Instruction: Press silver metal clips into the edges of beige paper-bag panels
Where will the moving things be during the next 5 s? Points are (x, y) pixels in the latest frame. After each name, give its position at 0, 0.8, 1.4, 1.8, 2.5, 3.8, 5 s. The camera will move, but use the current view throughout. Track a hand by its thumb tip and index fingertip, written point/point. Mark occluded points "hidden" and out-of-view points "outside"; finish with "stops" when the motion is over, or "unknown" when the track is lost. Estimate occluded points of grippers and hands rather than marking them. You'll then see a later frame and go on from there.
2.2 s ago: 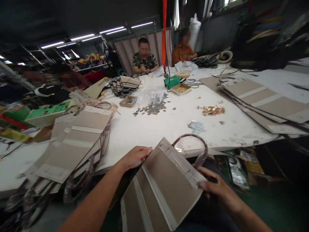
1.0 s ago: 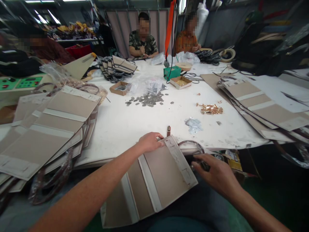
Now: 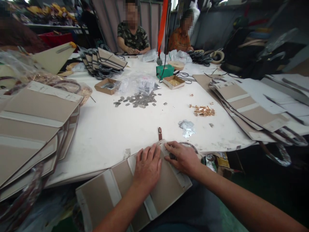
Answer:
beige bag panel with handles: (129, 190) (127, 186) (128, 190) (129, 197) (131, 199) (132, 193) (137, 200)
dark metal hand tool: (173, 156) (195, 128) (195, 127) (168, 142) (168, 141) (168, 141) (160, 141)
silver metal clip: hidden hidden (186, 129) (162, 145) (162, 145) (161, 146) (164, 147)
left hand: (159, 159)/(160, 147) (158, 158)/(160, 146) (160, 160)/(159, 147) (160, 161)/(159, 147) (161, 154)/(161, 146) (158, 148)/(158, 141) (156, 143)/(153, 147)
right hand: (168, 157)/(165, 145) (191, 129)/(190, 128) (189, 132)/(187, 133) (165, 148)/(163, 150) (166, 146)/(165, 147) (161, 131)/(168, 143) (157, 130)/(165, 142)

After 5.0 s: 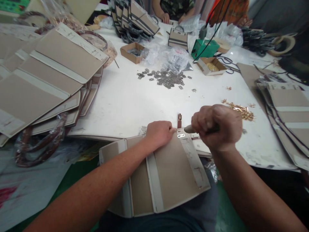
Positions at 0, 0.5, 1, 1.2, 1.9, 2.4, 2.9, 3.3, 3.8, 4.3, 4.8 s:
beige bag panel with handles: (144, 175) (145, 173) (142, 171) (144, 167) (142, 161) (138, 165) (138, 157) (135, 155) (136, 155) (138, 160) (140, 162)
dark metal hand tool: (194, 129) (191, 139) (192, 140) (213, 156) (197, 161) (195, 156) (192, 150) (217, 120) (213, 114) (229, 126) (205, 147)
dark square metal clip: hidden hidden hidden hidden hidden hidden hidden hidden (205, 116) (217, 117) (194, 154)
left hand: (175, 129)/(169, 132) (175, 129)/(171, 129) (187, 193)/(190, 161) (187, 194)/(192, 160) (185, 191)/(191, 158) (186, 191)/(191, 158) (181, 184)/(189, 156) (176, 182)/(186, 157) (174, 183)/(187, 158) (182, 188)/(189, 159) (185, 192)/(191, 160)
right hand: (198, 115)/(199, 133) (183, 141)/(188, 143) (187, 144)/(187, 141) (201, 154)/(198, 151) (193, 156)/(191, 156) (192, 153)/(191, 154) (190, 149)/(189, 152) (210, 121)/(209, 118) (206, 119)/(207, 115) (216, 117)/(217, 119) (198, 150)/(193, 149)

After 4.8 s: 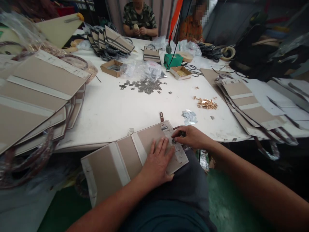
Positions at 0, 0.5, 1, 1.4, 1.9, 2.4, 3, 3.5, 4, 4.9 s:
dark metal hand tool: (182, 133) (176, 138) (175, 137) (176, 138) (176, 138) (180, 135) (183, 133) (180, 134) (174, 135) (180, 132)
right hand: (177, 137)/(174, 137) (174, 140)/(170, 141) (174, 140)/(171, 141) (175, 140)/(170, 141) (174, 140)/(171, 141) (175, 138)/(173, 137) (186, 117)/(189, 130) (184, 120)/(186, 133) (180, 121)/(183, 134) (185, 122)/(184, 135)

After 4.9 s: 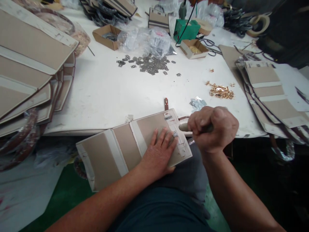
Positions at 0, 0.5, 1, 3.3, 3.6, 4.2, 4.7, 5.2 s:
beige bag panel with handles: (130, 147) (130, 149) (131, 151) (191, 162) (199, 154) (198, 146) (192, 146) (192, 144)
dark metal hand tool: (189, 127) (177, 137) (170, 136) hidden (180, 119) (160, 130) (144, 130) (151, 130)
silver metal clip: (168, 117) (168, 117) (168, 117) (148, 180) (149, 163) (154, 156) stops
dark square metal clip: (175, 134) hidden hidden (157, 162) (151, 141) (154, 135) stops
left hand: (175, 169)/(177, 140) (175, 170)/(174, 140) (176, 170)/(175, 141) (146, 180)/(153, 161) (149, 152)/(151, 144) (154, 143)/(156, 139) stops
right hand: (200, 115)/(194, 131) (165, 132)/(173, 144) (177, 133)/(178, 146) (155, 112)/(162, 108) (156, 111)/(164, 131) (181, 105)/(176, 124) (148, 111)/(154, 133) (151, 119)/(156, 137)

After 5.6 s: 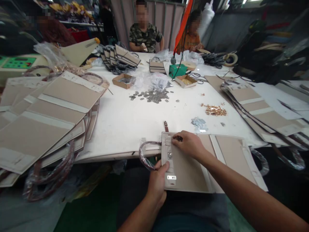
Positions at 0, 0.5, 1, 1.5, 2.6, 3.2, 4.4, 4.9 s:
beige bag panel with handles: (211, 164) (207, 159) (204, 156) (201, 155) (205, 162) (204, 162) (206, 164) (208, 164)
dark metal hand tool: (179, 138) (178, 140) (175, 140) (172, 142) (209, 125) (176, 134) (175, 134) (185, 129)
silver metal clip: hidden hidden hidden hidden (201, 128) (166, 135) stops
left hand: (171, 162)/(170, 158) (152, 151)/(138, 139) (161, 145)/(164, 134) (161, 144)/(164, 135) (165, 146)/(165, 135) (166, 148)/(166, 135) (166, 135)/(162, 137) (167, 135)/(163, 137)
right hand: (174, 140)/(174, 139) (173, 136)/(172, 137) (172, 139)/(172, 140) (170, 142)/(169, 141) (205, 127)/(202, 128) (171, 136)/(167, 138) (170, 137)/(171, 137) (180, 119)/(182, 128)

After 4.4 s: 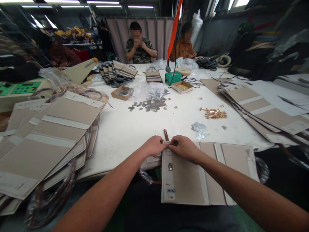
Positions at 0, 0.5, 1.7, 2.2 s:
beige bag panel with handles: (211, 174) (214, 174) (205, 170) (208, 171)
dark metal hand tool: (176, 143) (185, 139) (168, 132) (175, 134)
right hand: (171, 147)/(172, 147) (178, 130)/(182, 138) (158, 131)/(166, 138) (167, 128)/(174, 136)

